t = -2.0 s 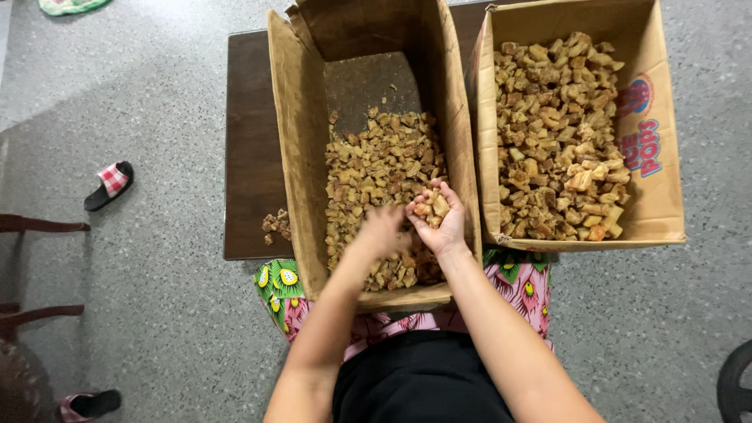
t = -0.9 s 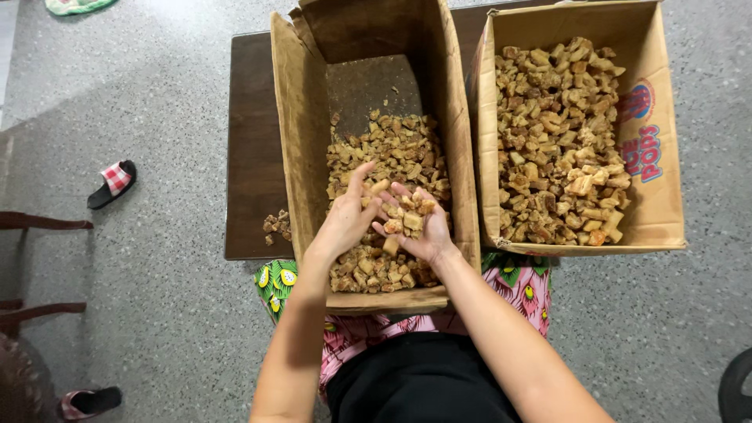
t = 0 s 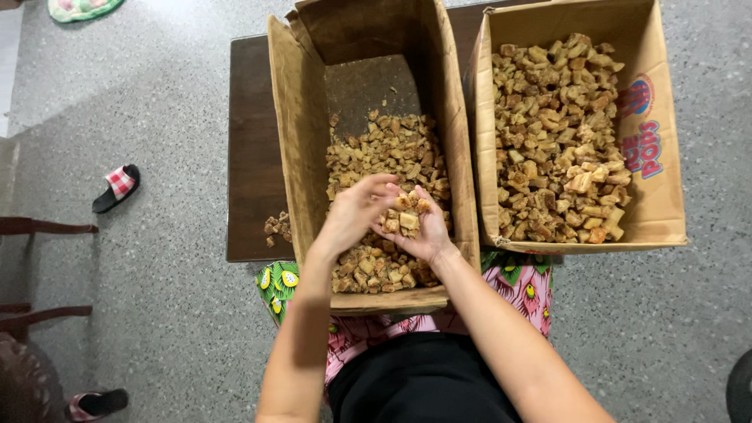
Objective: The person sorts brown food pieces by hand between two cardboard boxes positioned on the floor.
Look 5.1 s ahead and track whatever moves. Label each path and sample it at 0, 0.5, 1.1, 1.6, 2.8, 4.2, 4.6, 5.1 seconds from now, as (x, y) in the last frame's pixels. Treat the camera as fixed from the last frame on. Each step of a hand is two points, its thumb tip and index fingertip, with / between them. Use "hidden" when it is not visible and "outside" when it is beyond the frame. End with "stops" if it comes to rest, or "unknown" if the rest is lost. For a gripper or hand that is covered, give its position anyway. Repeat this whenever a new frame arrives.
handful of brown food pieces: (404, 215) (400, 216) (423, 202) (420, 204) (412, 207) hidden hidden hidden
left hand: (390, 199)/(394, 181) (373, 193)/(374, 165) (365, 222)/(345, 197) (370, 249)/(357, 222) (406, 199)/(411, 164) (367, 208)/(370, 197) (429, 193)/(413, 148) (415, 237)/(417, 211)
right hand: (420, 189)/(393, 191) (420, 188)/(388, 185) (446, 188)/(426, 177) (441, 186)/(420, 178) (433, 189)/(408, 192) (525, 101)/(497, 102) (445, 198)/(442, 190) (444, 197)/(440, 191)

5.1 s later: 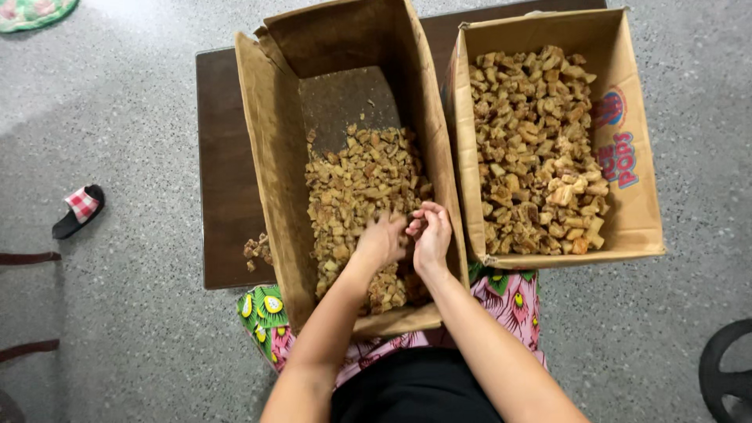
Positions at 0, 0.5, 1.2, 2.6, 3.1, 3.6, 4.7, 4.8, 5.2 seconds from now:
handful of brown food pieces: hidden (340, 257) (384, 226) (382, 234) (376, 230) (381, 241) (392, 235) (395, 236) (400, 230)
left hand: (402, 252)/(402, 225) (340, 232)/(348, 232) (383, 239)/(396, 225) (355, 222)/(363, 201) (367, 220)/(359, 209) (351, 220)/(362, 207) (363, 220)/(354, 214) (366, 223)/(360, 211) (365, 222)/(367, 203)
right hand: (430, 212)/(425, 205) (416, 210)/(409, 206) (408, 206)/(378, 205) (387, 215)/(370, 216) (379, 221)/(373, 219) (380, 221)/(375, 225) (392, 215)/(382, 214) (398, 211)/(387, 211) (406, 208)/(389, 207)

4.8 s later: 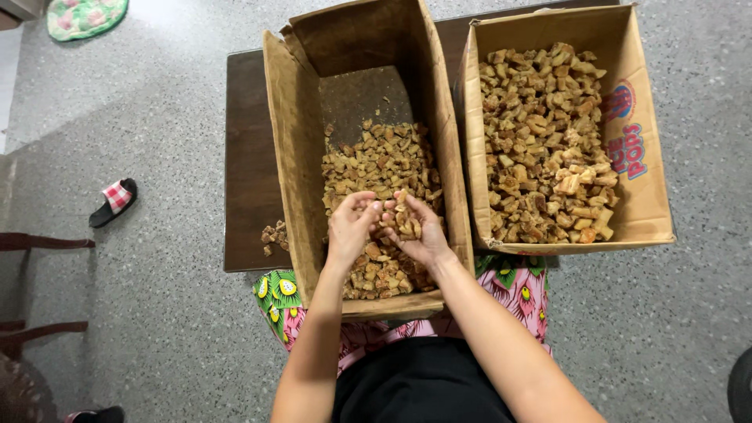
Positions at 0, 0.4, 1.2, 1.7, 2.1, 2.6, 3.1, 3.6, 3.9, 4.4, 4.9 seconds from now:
handful of brown food pieces: (404, 219) (410, 215) (580, 128) hidden hidden hidden hidden hidden hidden hidden hidden
handful of brown food pieces: hidden hidden hidden hidden (364, 221) (395, 213) (410, 214) (414, 213) (412, 212) (400, 211) (397, 212)
left hand: (378, 204)/(373, 194) (376, 201)/(379, 185) (390, 256)/(365, 223) (381, 258)/(370, 233) (354, 202)/(366, 204) (370, 201)/(379, 193) (358, 206)/(357, 193) (390, 287)/(378, 245) (380, 266)/(377, 246) (377, 220)/(396, 193) (372, 223)/(379, 185)
right hand: (409, 195)/(398, 195) (417, 194)/(400, 192) (628, 94)/(593, 99) (455, 157)/(454, 166) (414, 190)/(394, 194) (416, 194)/(383, 192) (418, 187)/(397, 186) (426, 186)/(409, 183) (417, 188)/(410, 179) (428, 185)/(390, 181) (415, 193)/(388, 183)

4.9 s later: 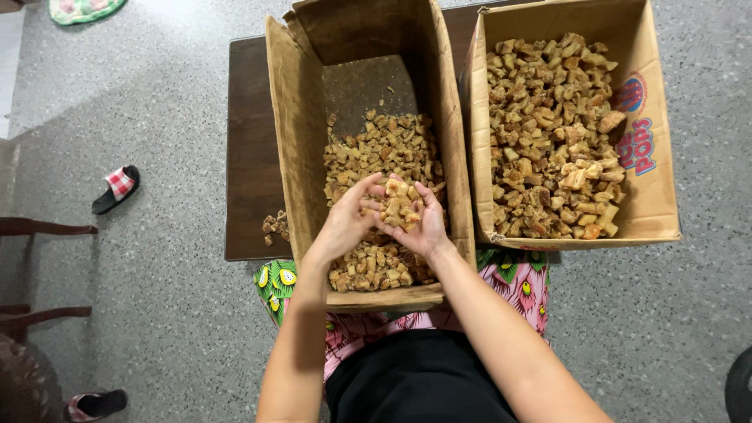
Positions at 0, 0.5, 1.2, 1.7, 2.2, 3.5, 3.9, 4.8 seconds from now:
handful of brown food pieces: (399, 204) (397, 215) (389, 209) (406, 205) (543, 159) hidden hidden hidden
handful of brown food pieces: hidden hidden hidden hidden hidden (390, 253) (401, 211) (401, 210)
left hand: (374, 215)/(382, 176) (382, 190)/(384, 171) (366, 183)/(367, 180) (346, 205)/(345, 201) (370, 241)/(353, 220) (400, 249)/(392, 250) (383, 206)/(389, 187) (378, 180)/(386, 168)
right hand: (419, 185)/(391, 175) (391, 196)/(375, 192) (410, 181)/(374, 181) (420, 179)/(396, 181) (558, 131)/(546, 123) (415, 188)/(409, 188) (423, 178)/(392, 177) (414, 185)/(382, 183)

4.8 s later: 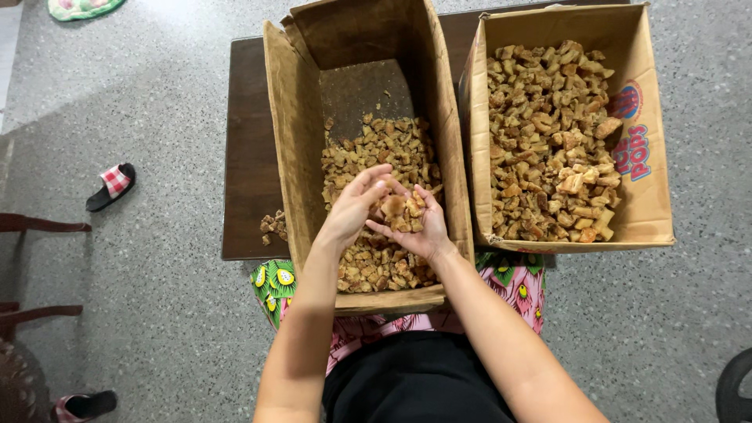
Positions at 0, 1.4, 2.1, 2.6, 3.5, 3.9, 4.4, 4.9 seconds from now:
handful of brown food pieces: (403, 211) (416, 200) (423, 202) (415, 202) (408, 209) (405, 208) (408, 209) (438, 197)
left hand: (381, 181)/(389, 169) (383, 203)/(382, 196) (401, 267)/(394, 238) (369, 212)/(367, 218) (392, 204)/(407, 181) (377, 185)/(380, 162) (369, 198)/(372, 173) (351, 208)/(350, 199)
right hand: (416, 187)/(385, 184) (437, 177)/(417, 172) (444, 181)/(424, 176) (438, 180)/(410, 170) (428, 184)/(399, 180) (425, 186)/(398, 182) (427, 185)/(402, 180) (458, 168)/(437, 167)

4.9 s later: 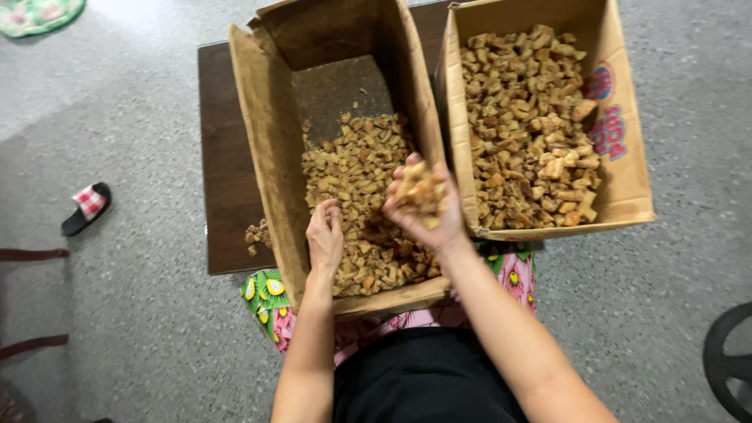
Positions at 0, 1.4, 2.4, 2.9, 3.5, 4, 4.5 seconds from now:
handful of brown food pieces: hidden hidden (344, 224) (388, 196) (388, 205) (395, 205) (393, 197)
left hand: (334, 209)/(333, 201) (413, 253)/(415, 222) (357, 246)/(344, 196) (365, 224)/(361, 184) (357, 215)/(366, 193) (399, 287)/(385, 246) (354, 242)/(357, 241)
right hand: (437, 162)/(416, 162) (415, 184)/(418, 177) (408, 184)/(405, 182) (409, 183)/(384, 181) (402, 183)/(378, 178) (407, 180)/(389, 182) (409, 177)/(389, 179)

